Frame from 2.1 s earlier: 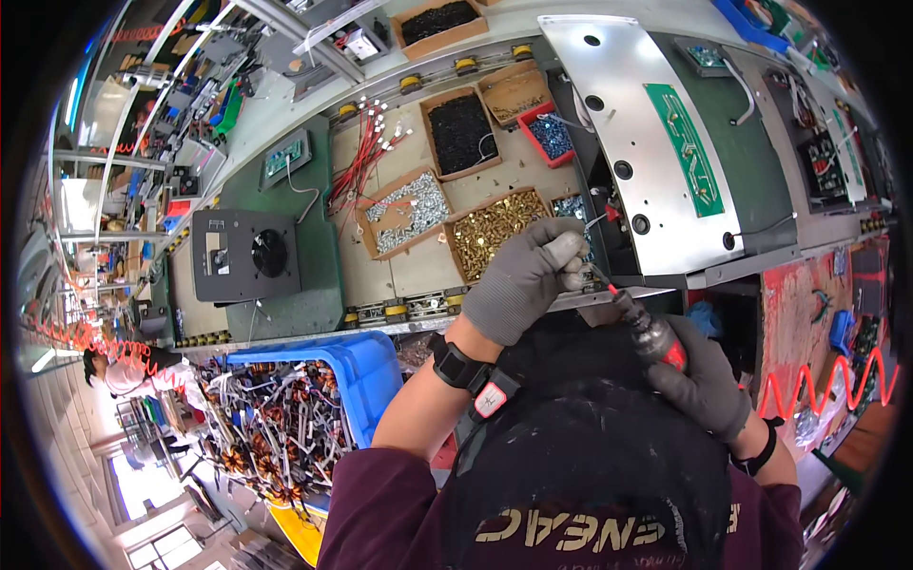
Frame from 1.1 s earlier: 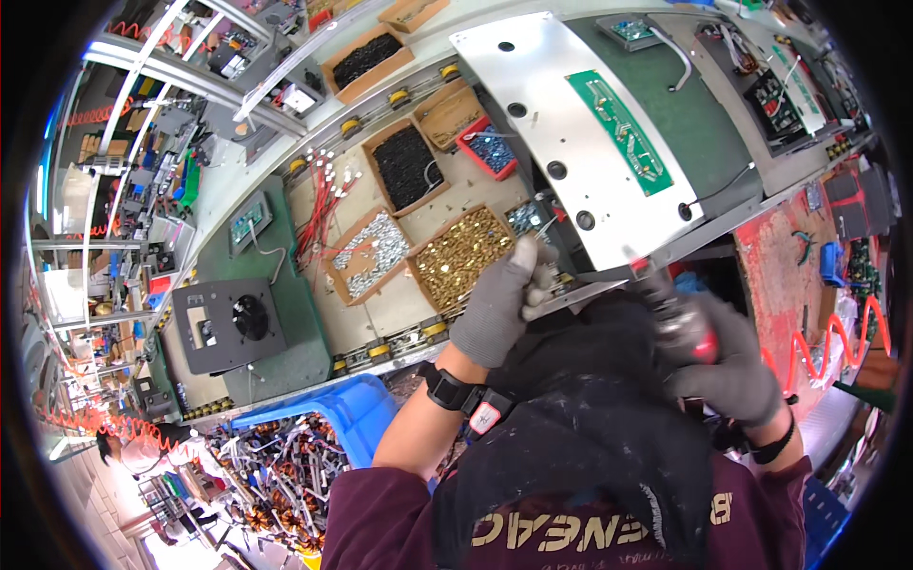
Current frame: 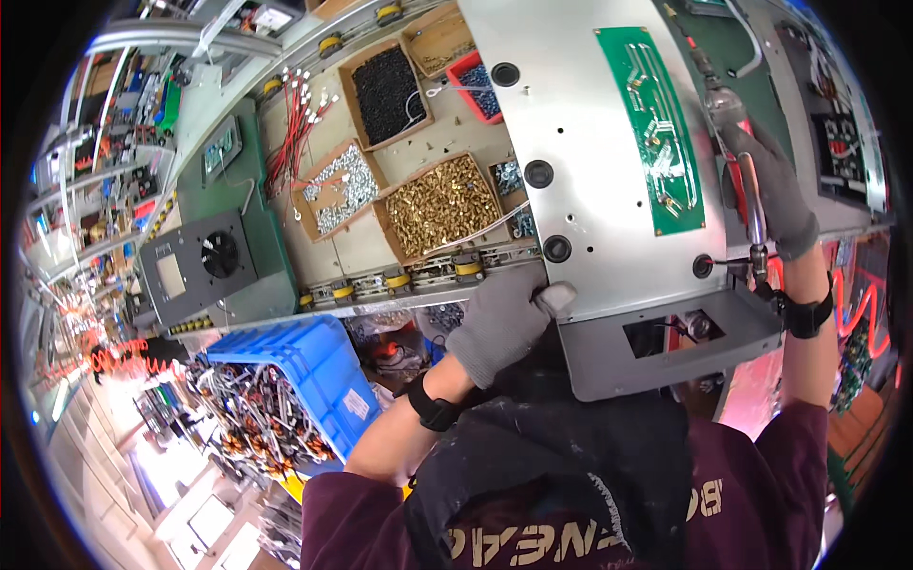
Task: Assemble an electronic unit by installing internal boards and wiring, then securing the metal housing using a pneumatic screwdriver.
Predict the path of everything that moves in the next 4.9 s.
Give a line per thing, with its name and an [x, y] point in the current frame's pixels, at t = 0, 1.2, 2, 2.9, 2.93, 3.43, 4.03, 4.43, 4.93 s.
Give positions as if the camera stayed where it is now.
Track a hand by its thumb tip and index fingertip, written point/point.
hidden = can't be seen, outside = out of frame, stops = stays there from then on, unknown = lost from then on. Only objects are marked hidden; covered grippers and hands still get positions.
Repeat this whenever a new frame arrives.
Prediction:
metal housing with green circuit board: [613, 178] [608, 160] [620, 169] [620, 169] [620, 169] [592, 151] [587, 153] [617, 167] [605, 118]
red pneumatic screwdriver: [735, 142] [573, 388] [589, 417] [683, 374] [684, 373] [695, 378] [710, 367] [749, 337] [785, 318]
left hand: [571, 289]/[551, 281] [530, 276]/[537, 269] [601, 333]/[590, 345] [580, 356]/[568, 339] [562, 358]/[546, 341] [715, 188]/[714, 156] [705, 210]/[685, 164] outside [410, 152]/[406, 152]
right hand: [741, 150]/[722, 122] [545, 416]/[584, 376] [559, 444]/[604, 407] [651, 399]/[683, 366] [655, 396]/[686, 363] [666, 405]/[704, 364] [681, 385]/[721, 353] [751, 339]/[758, 332] [786, 313]/[792, 313]

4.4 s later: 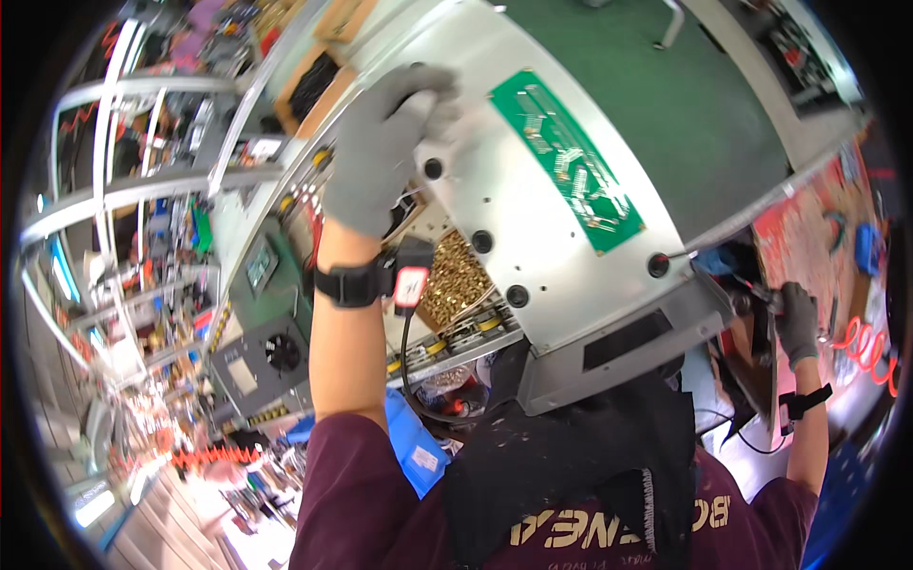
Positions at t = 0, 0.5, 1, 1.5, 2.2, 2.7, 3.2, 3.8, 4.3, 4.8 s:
metal housing with green circuit board: [549, 214] [527, 171] stops
red pneumatic screwdriver: [778, 302] [817, 263] [830, 220] hidden outside outside [286, 178] [398, 83] [434, 53] [408, 39]
small blue screw: hidden hidden hidden hidden hidden hidden [437, 203] [363, 208] [402, 193] [381, 169]
left hand: [432, 99]/[447, 78] [414, 238]/[412, 237] [472, 172]/[459, 149] [449, 163]/[447, 156] [476, 163]/[479, 162] [385, 236]/[421, 227] [407, 207]/[464, 201] [484, 203]/[490, 214] [491, 205]/[492, 192] [480, 193]/[491, 191]
right hand: [780, 304]/[785, 294] [816, 258]/[823, 254] [824, 228]/[820, 229] unknown

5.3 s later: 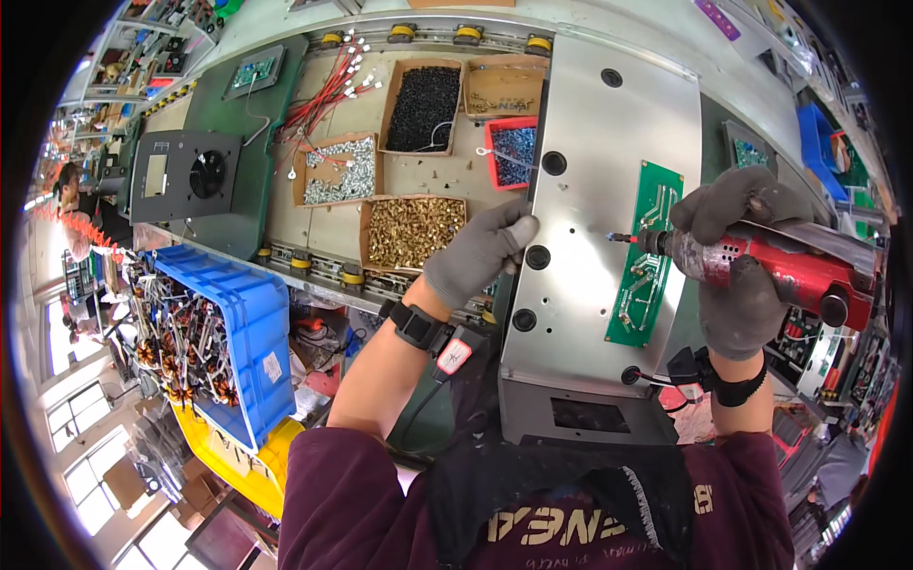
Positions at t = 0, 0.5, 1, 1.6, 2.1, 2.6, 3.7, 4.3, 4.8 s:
metal housing with green circuit board: [606, 242] [606, 242] [606, 242] [606, 242] [602, 246] [627, 254] [643, 243] [623, 244] [609, 251]
red pneumatic screwdriver: [763, 266] [779, 292] [751, 280] [752, 253] [757, 266] hidden hidden hidden [701, 315]
small blue screw: [612, 237] [637, 247] [620, 242] [620, 231] hidden hidden hidden hidden hidden
left hand: [541, 229]/[545, 226] [530, 219]/[528, 210] [538, 215]/[537, 208] [533, 275]/[527, 273] [531, 288]/[534, 300] [549, 231]/[559, 209] [551, 227]/[553, 216] [552, 231]/[561, 216] [547, 225]/[550, 217]
right hand: [745, 289]/[753, 191] [771, 283]/[773, 198] [766, 275]/[763, 190] [769, 261]/[765, 178] [741, 258]/[742, 250] [760, 249]/[766, 237] [594, 9]/[619, 30] [575, 28]/[598, 42] [578, 33]/[600, 55]

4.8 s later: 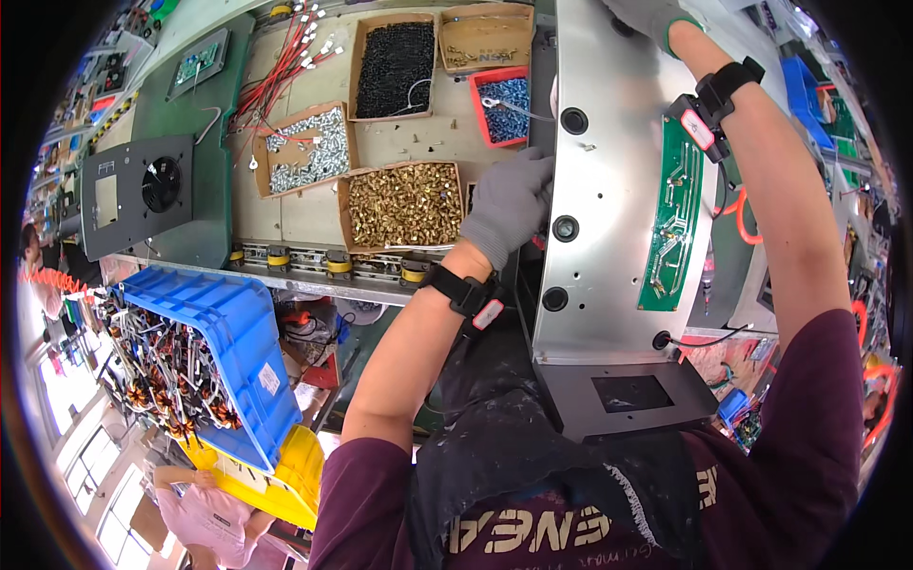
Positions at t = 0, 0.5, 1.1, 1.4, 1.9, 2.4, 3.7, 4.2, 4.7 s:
metal housing with green circuit board: [625, 207] [619, 201] [610, 191] [632, 191] [621, 194] stops
red pneumatic screwdriver: [709, 271] [709, 271] [709, 271] [709, 271] [709, 271] [737, 279] [724, 432] [735, 561] outside
left hand: [560, 183]/[561, 174] [559, 177]/[557, 167] [575, 197]/[562, 203] [572, 185]/[554, 173] [539, 209]/[522, 202] [470, 141]/[459, 148] [474, 96]/[458, 102] [538, 150]/[538, 146] [546, 152]/[541, 151]
right hand: outside/[603, 1] outside outside unknown

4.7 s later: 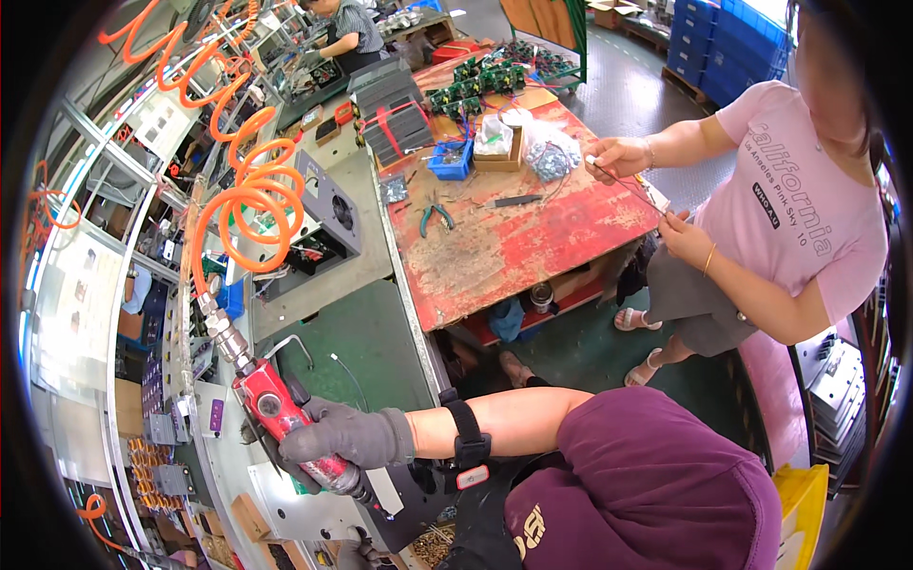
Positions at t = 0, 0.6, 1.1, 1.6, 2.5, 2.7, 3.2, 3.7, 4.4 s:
red pneumatic screwdriver: [292, 427] [287, 454] [293, 471] [270, 512] [268, 499] [279, 467] [211, 519] outside outside
left hand: [354, 529]/[357, 528] [356, 529]/[360, 529] [358, 535]/[363, 538] [355, 527]/[365, 543] [319, 467]/[324, 465] [315, 454]/[321, 453] [373, 523]/[377, 519] [360, 514]/[372, 505] [360, 514]/[373, 506]
right hand: [287, 452]/[291, 460] [289, 495]/[262, 468] [293, 516]/[263, 482] [276, 551]/[246, 525] [288, 535]/[260, 506] [291, 507]/[267, 482] [282, 511]/[277, 503] [267, 546]/[257, 539] [290, 548]/[276, 539]

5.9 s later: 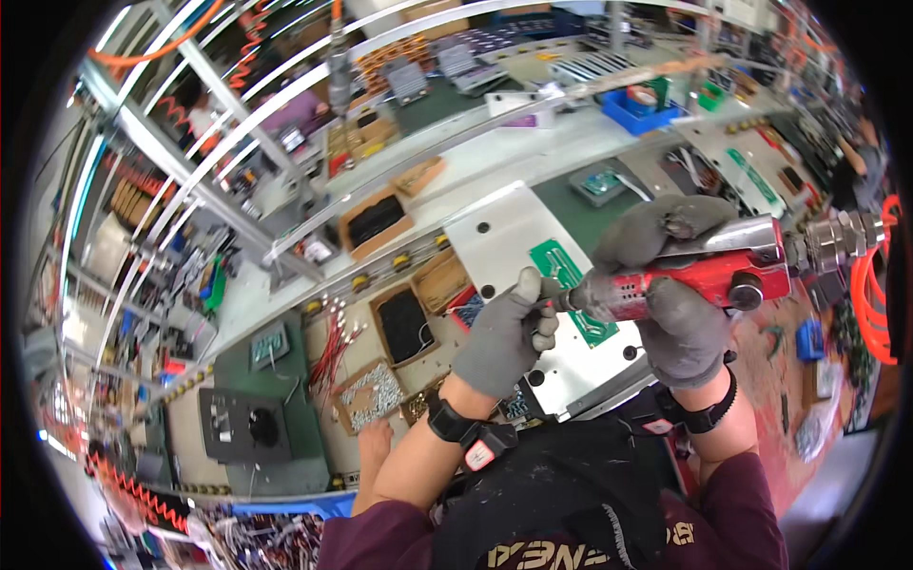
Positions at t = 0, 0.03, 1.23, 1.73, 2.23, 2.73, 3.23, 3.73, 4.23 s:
red pneumatic screwdriver: [685, 282] [686, 273] [567, 271] [552, 320] [529, 299] [561, 323] [579, 297] [666, 246] [550, 350]
left hand: [526, 269]/[556, 293] [525, 265]/[556, 290] [516, 401]/[536, 403] [516, 415]/[538, 413] [508, 427]/[531, 421] [513, 426]/[522, 418] [519, 390]/[517, 386] [431, 359]/[434, 355] [515, 359]/[516, 352]
right hand: [647, 285]/[641, 251] [652, 277]/[649, 233] [569, 308]/[536, 285] [548, 368]/[519, 350] [522, 330]/[500, 313] [554, 369]/[536, 361] [572, 341]/[552, 311] [656, 235]/[658, 216] [453, 375]/[452, 358]

